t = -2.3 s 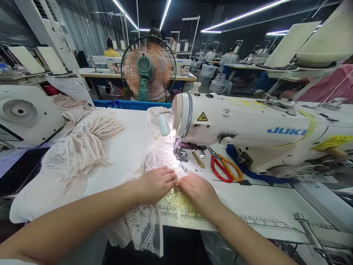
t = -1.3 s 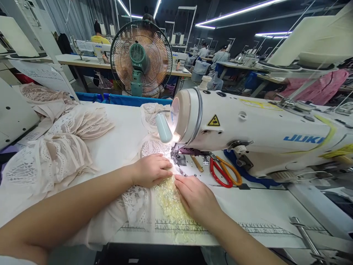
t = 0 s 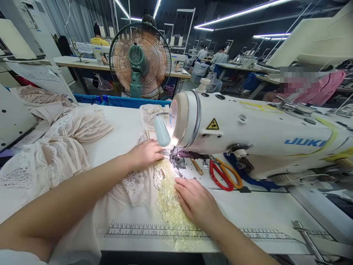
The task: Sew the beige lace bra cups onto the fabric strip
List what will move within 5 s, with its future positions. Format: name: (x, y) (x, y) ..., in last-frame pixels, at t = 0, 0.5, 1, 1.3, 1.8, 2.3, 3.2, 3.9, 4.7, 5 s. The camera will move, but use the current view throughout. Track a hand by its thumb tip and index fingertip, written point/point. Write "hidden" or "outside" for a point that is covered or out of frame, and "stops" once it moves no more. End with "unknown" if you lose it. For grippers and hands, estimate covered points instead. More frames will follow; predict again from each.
beige lace bra piece: (138, 175) (142, 192) (156, 201) (158, 196) (158, 190) (158, 185) (166, 175) (165, 171) (182, 177) (173, 173)
left hand: (157, 159)/(163, 160) (160, 169)/(154, 173) (158, 176)/(161, 171) (165, 169)/(161, 171) (160, 170)/(164, 167) (159, 162)/(163, 160) (153, 187)/(157, 152) (152, 166)/(156, 147) (172, 177)/(170, 168) (177, 236)/(180, 206)
right hand: (182, 194)/(174, 189) (178, 214)/(185, 183) (171, 200)/(177, 216) (175, 194)/(171, 202) (176, 188)/(180, 202) (174, 185)/(175, 192) (178, 188)/(174, 178) (177, 186)/(175, 173) (195, 212)/(189, 214) (194, 213)/(187, 213)

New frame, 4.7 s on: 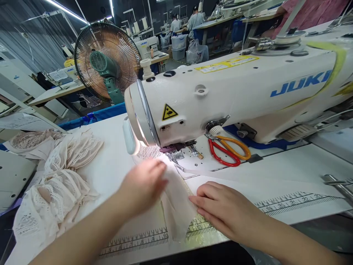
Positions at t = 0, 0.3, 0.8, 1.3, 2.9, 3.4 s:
beige lace bra piece: (168, 178) (161, 175) (159, 167) (152, 158) (138, 129) (130, 131)
beige lace bra piece: (49, 206) (49, 206) (49, 206) (49, 206) (49, 206) (44, 225)
left hand: (165, 177)/(164, 167) (189, 236)/(186, 202) (176, 208)/(181, 193) (168, 187)/(175, 182) (152, 147)/(149, 140) (6, 211)/(6, 211)
right hand: (200, 205)/(196, 208) (201, 207)/(194, 208) (191, 193)/(189, 194) (184, 187)/(177, 175) (179, 188)/(175, 173) (178, 188)/(175, 177)

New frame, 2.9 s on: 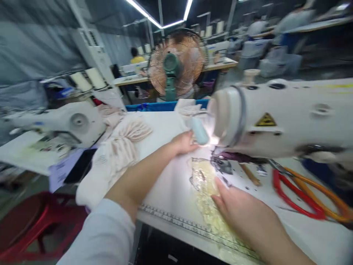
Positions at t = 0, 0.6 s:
beige lace bra piece: (110, 162) (101, 169)
left hand: (198, 146)/(196, 139) (96, 146)/(94, 146)

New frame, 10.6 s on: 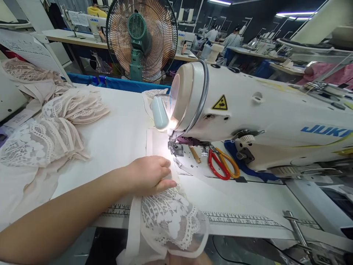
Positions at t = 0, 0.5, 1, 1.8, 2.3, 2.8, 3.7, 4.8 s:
beige lace bra piece: (165, 206) (161, 196) (154, 190) (151, 181) (140, 177) (138, 182) (135, 182) (132, 163)
left hand: (175, 183)/(166, 182) (175, 181)/(168, 177) (174, 173)/(167, 166) (171, 167)/(163, 156) (159, 165)/(164, 149) (147, 183)/(165, 183) (166, 183)/(170, 180) (160, 148)/(165, 149)
right hand: (170, 251)/(148, 233) (181, 239)/(149, 199) (162, 213)/(153, 185) (158, 204)/(146, 181) (155, 208)/(147, 185) (186, 169)/(173, 165) (177, 184)/(172, 180) (179, 181)/(173, 175)

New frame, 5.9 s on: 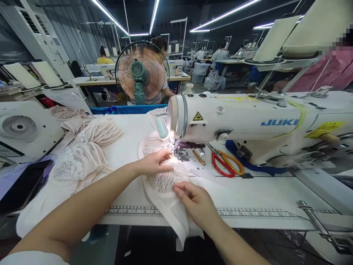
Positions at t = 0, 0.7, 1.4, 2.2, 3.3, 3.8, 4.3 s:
left hand: (173, 168)/(173, 160) (168, 163)/(166, 166) (177, 177)/(175, 164) (180, 175)/(174, 162) (178, 173)/(177, 162) (178, 170)/(176, 161) (175, 177)/(174, 162)
right hand: (175, 188)/(170, 192) (176, 188)/(177, 173) (176, 188)/(175, 176) (175, 185)/(180, 167) (175, 182)/(177, 169) (176, 179)/(177, 167) (186, 188)/(181, 177)

